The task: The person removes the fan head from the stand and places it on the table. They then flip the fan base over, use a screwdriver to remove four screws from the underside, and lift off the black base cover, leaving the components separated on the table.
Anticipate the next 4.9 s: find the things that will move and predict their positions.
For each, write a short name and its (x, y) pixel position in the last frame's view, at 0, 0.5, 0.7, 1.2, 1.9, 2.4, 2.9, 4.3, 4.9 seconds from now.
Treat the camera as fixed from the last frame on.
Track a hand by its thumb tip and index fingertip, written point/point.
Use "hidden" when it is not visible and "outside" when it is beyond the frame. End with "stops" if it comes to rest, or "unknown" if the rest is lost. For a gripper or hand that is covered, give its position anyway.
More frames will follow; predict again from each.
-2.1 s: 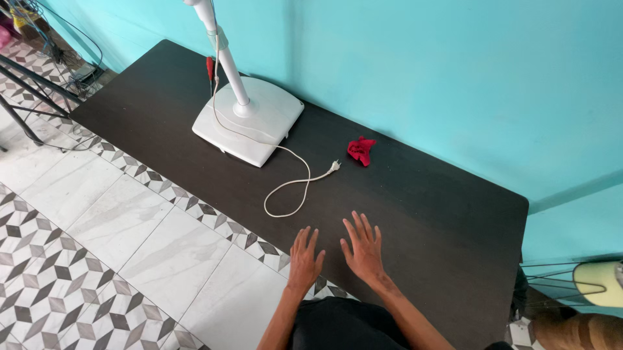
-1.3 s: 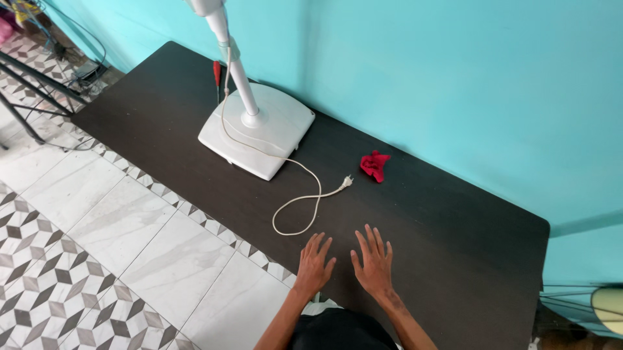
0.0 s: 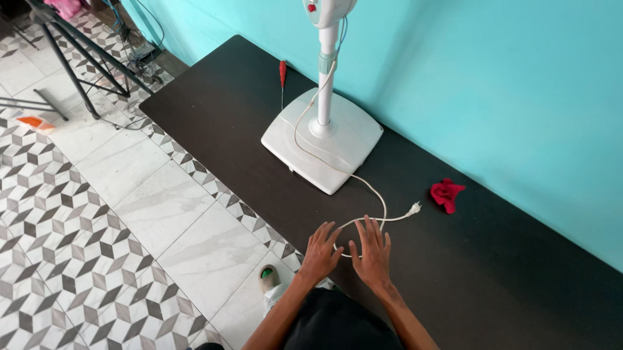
white fan head with pole: (328, 47) (328, 47) (328, 47) (328, 47) (328, 47) outside outside outside (309, 29)
left hand: (341, 249)/(339, 228) (299, 227)/(300, 209) (295, 222)/(297, 205) (304, 180)/(306, 164) (324, 88)/(323, 73) (369, 42)/outside (369, 34)/outside outside (317, 4)/outside
right hand: (351, 243)/(359, 221) (313, 222)/(325, 204) (308, 215)/(320, 199) (325, 183)/(339, 168) (338, 111)/(360, 90) (348, 93)/(369, 86) (342, 96)/(348, 98) (340, 112)/(344, 114) (340, 164)/(350, 156)

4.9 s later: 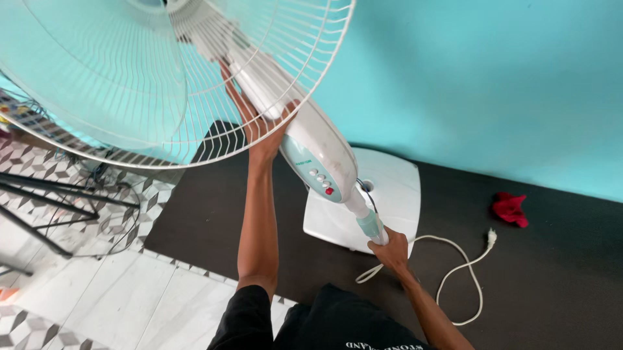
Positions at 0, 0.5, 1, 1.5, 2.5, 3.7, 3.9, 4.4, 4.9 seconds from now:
white fan head with pole: (302, 141) (279, 204) (264, 229) (265, 235) (274, 243) (225, 262) stops
square white fan base with black underside: (368, 197) (368, 197) (368, 197) (368, 197) (368, 197) (388, 198) (386, 201) (392, 201) (400, 198)
left hand: (299, 103)/(222, 69) (276, 171)/(219, 153) (261, 205)/(215, 194) (261, 215)/(217, 211) (268, 220)/(228, 213) (325, 195)/(317, 205) (327, 198)/(317, 206) (338, 199)/(320, 205) (342, 202)/(316, 193)
right hand: (370, 245)/(376, 228) (374, 295)/(377, 284) (371, 318)/(371, 305) (384, 317)/(385, 302) (376, 334)/(380, 313) (428, 250)/(442, 251) (426, 242)/(429, 249) (434, 243)/(430, 253) (446, 231)/(452, 230)

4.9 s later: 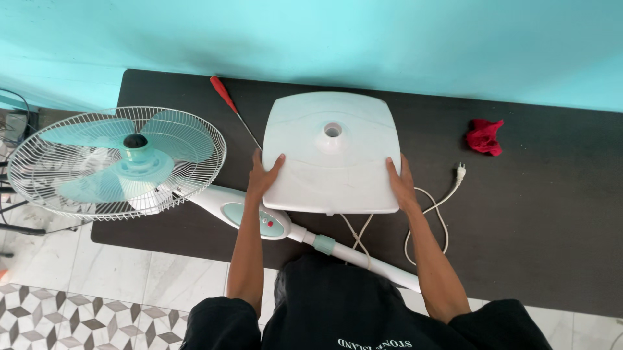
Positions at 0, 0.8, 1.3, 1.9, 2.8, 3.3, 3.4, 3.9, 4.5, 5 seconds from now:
square white fan base with black underside: (331, 151) (360, 244) (396, 317) (429, 329) (387, 246) (473, 253) (488, 256) (495, 251) (473, 240) (474, 250)
left hand: (283, 158)/(258, 152) (289, 265)/(283, 259) (325, 341)/(317, 332) outside (333, 280)/(316, 261) (420, 255)/(398, 252) (437, 247)/(413, 255) (452, 230)/(427, 234) (424, 225)/(405, 226) (423, 227)/(405, 221)
right hand: (390, 159)/(399, 153) (431, 259)/(446, 233) (477, 338)/(487, 307) (546, 346)/(516, 307) (492, 264)/(483, 238) (578, 231)/(563, 247) (588, 234)/(573, 252) (587, 227)/(580, 231) (562, 213)/(552, 217) (520, 196)/(536, 183)

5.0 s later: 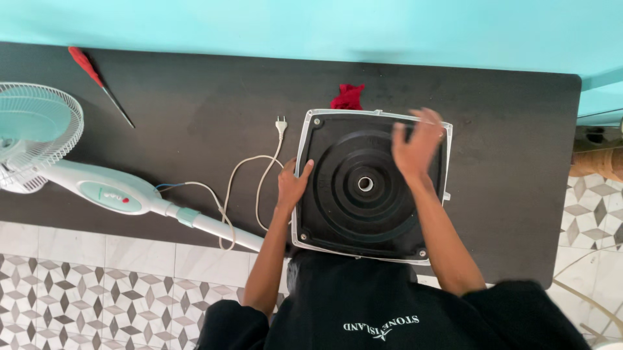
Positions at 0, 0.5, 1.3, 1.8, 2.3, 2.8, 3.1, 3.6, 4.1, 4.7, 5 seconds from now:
square white fan base with black underside: (369, 185) (359, 195) (364, 181) (342, 180) (312, 190) (286, 195) (287, 198) (286, 193) (300, 202) stops
red cloth: (348, 97) (356, 107) (474, 106) stops
red-handled screwdriver: (101, 85) (101, 85) (101, 85) (101, 85) (101, 85) (93, 102) (108, 117) (187, 123) (381, 150) (407, 107) (396, 89)
left hand: (311, 161)/(300, 157) (305, 168)/(296, 167) (296, 178)/(291, 176) (282, 182)/(279, 184) (198, 154)/(197, 156) (133, 135)/(118, 138) (152, 135)/(157, 141) (221, 186)/(226, 185) (343, 207)/(344, 210) (380, 133)/(379, 129) (378, 114)/(379, 109)
right hand: (399, 127)/(413, 113) (366, 106)/(366, 99) (420, 176)/(441, 160) (404, 163)/(421, 147) (396, 177)/(411, 164) (376, 184)/(390, 177) (375, 187)/(389, 181) (380, 174)/(391, 167) (404, 124)/(422, 100) (415, 96)/(426, 82) (395, 82)/(412, 69)

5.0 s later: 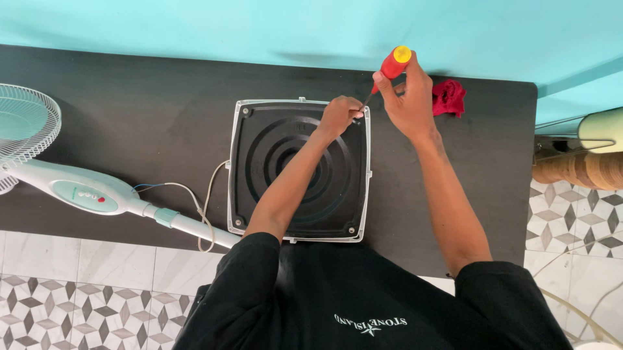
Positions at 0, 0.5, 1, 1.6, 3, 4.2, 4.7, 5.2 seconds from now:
red-handled screwdriver: (377, 87) (374, 90) (377, 89) (377, 92) (380, 83) (377, 62) (375, 59) (375, 57)
left hand: (362, 114)/(362, 110) (358, 119)/(361, 112) (357, 118)/(359, 111) (361, 119)/(360, 113) (368, 131)/(362, 106) (369, 100)/(368, 80) (370, 72)/(375, 63) (377, 68)/(375, 38)
right hand: (376, 72)/(389, 61) (373, 71)/(387, 61) (368, 77)/(393, 62) (371, 87)/(390, 73) (388, 42)/(399, 39) (377, 37)/(391, 18) (392, 34)/(389, 15) (385, 30)/(385, 15)

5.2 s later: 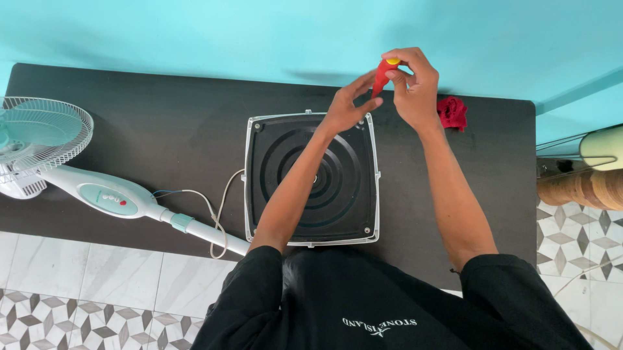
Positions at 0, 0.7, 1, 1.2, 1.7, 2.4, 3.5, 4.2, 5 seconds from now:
left hand: (378, 100)/(376, 73) (387, 93)/(378, 82) (380, 91)/(382, 72) (384, 90)/(384, 74) (385, 94)/(384, 83) (378, 97)/(379, 87) (379, 103)/(372, 95) (373, 112)/(369, 103) (357, 133)/(359, 122)
right hand: (386, 68)/(386, 55) (379, 66)/(399, 63) (385, 64)/(394, 47) (374, 82)/(393, 51) (392, 69)/(395, 52) (392, 71)/(394, 50) (384, 72)/(411, 45) (379, 80)/(389, 60) (371, 97)/(379, 80)

